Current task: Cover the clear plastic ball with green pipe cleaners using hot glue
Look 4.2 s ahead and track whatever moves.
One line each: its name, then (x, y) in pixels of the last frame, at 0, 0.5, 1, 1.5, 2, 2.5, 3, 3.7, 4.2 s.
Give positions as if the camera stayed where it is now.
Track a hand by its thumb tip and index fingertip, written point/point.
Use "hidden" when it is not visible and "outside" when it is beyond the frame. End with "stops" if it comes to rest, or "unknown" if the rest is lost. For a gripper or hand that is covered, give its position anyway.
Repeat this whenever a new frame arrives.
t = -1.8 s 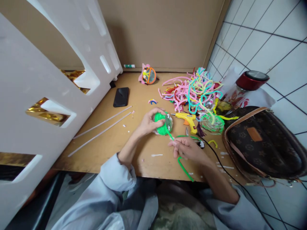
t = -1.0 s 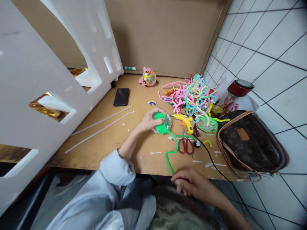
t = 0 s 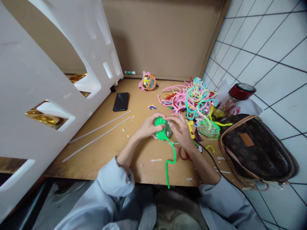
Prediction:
left hand: (163, 128)/(165, 121) (163, 128)/(165, 121) (166, 128)/(168, 116) (164, 129)/(165, 113) (164, 129)/(165, 113) (162, 126)/(162, 113) (164, 127)/(161, 121) (162, 122)/(166, 122) (170, 140)/(167, 118)
right hand: (171, 123)/(165, 120) (171, 126)/(161, 121) (172, 126)/(162, 122) (172, 126)/(162, 121) (173, 125)/(165, 116) (164, 135)/(164, 115) (162, 138)/(163, 122) (165, 136)/(166, 119) (165, 132)/(168, 119)

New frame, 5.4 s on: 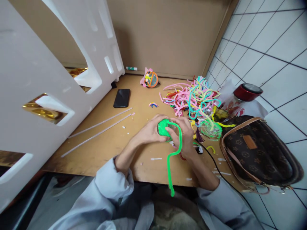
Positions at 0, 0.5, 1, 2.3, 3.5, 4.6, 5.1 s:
right hand: (169, 126)/(169, 121) (174, 126)/(168, 124) (172, 131)/(167, 129) (173, 130)/(167, 132) (170, 131)/(168, 132) (170, 125)/(167, 124) (170, 125)/(167, 122)

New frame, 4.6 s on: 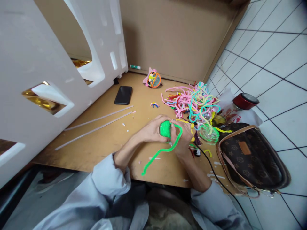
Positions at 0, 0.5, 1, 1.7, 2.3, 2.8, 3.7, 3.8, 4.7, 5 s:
yellow hot glue gun: (189, 125) (189, 125) (189, 125) (189, 125) (187, 125) (185, 125) (187, 125) (189, 122) (196, 118) (192, 120)
right hand: (172, 126)/(169, 124) (172, 126)/(169, 123) (173, 126)/(169, 124) (173, 126)/(168, 124) (176, 125)/(168, 122) (184, 121)/(179, 115) (186, 129)/(191, 128) (189, 129)/(193, 126) (192, 125)/(199, 119) (189, 127)/(195, 121)

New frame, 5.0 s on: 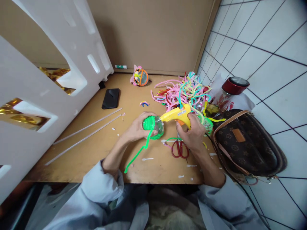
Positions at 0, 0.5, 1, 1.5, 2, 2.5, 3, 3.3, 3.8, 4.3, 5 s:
clear plastic ball wrapped in green pipe cleaner: (153, 127) (153, 126) (154, 126) (154, 126) (154, 126) (154, 126) (149, 124) stops
yellow hot glue gun: (178, 114) (177, 114) (175, 115) (174, 115) (173, 115) (174, 114) (176, 118) (174, 124) (165, 128) (165, 128) (171, 129)
left hand: (158, 133)/(157, 118) (159, 133)/(158, 118) (159, 133)/(158, 118) (159, 133)/(158, 118) (159, 133)/(158, 118) (159, 133)/(158, 118) (154, 130)/(153, 116) stops
right hand: (178, 121)/(184, 115) (178, 122)/(184, 116) (178, 122)/(184, 117) (178, 122)/(183, 118) (178, 121)/(183, 119) (179, 121)/(185, 115) (180, 123)/(184, 124) (178, 127)/(183, 127) (166, 113)/(160, 109) (178, 99)/(177, 102) (181, 135)/(182, 130)

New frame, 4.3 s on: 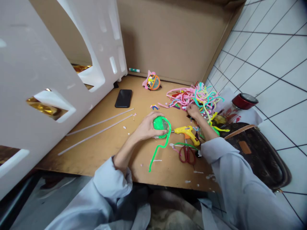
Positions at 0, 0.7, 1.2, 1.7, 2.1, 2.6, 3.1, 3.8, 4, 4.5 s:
clear plastic ball wrapped in green pipe cleaner: (161, 126) (162, 127) (165, 130) (166, 131) stops
yellow hot glue gun: (187, 132) (185, 134) (190, 122) (184, 119) (187, 120) (192, 121) stops
left hand: (166, 132)/(165, 118) (167, 133)/(165, 119) (169, 137)/(169, 122) (170, 138)/(170, 123) (170, 137)/(170, 123) (172, 138)/(171, 124) (172, 139)/(172, 125) stops
right hand: (187, 107)/(185, 109) (189, 141)/(189, 136) (183, 115)/(185, 112) (183, 120)/(184, 119) (176, 127)/(174, 120) (178, 127)/(174, 127) (176, 128)/(172, 130) stops

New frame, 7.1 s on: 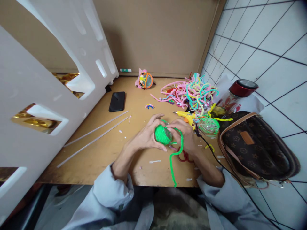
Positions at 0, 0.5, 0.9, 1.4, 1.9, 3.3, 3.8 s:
left hand: (168, 154)/(166, 128) (164, 142)/(163, 125) (161, 143)/(165, 127) (162, 143)/(166, 128) (163, 143)/(166, 127) (164, 141)/(165, 126) (166, 139)/(165, 124)
right hand: (169, 128)/(165, 130) (168, 132)/(163, 128) (174, 124)/(168, 123) (172, 125)/(164, 123) (173, 124)/(166, 123) (174, 121)/(177, 127) (178, 123)/(176, 125)

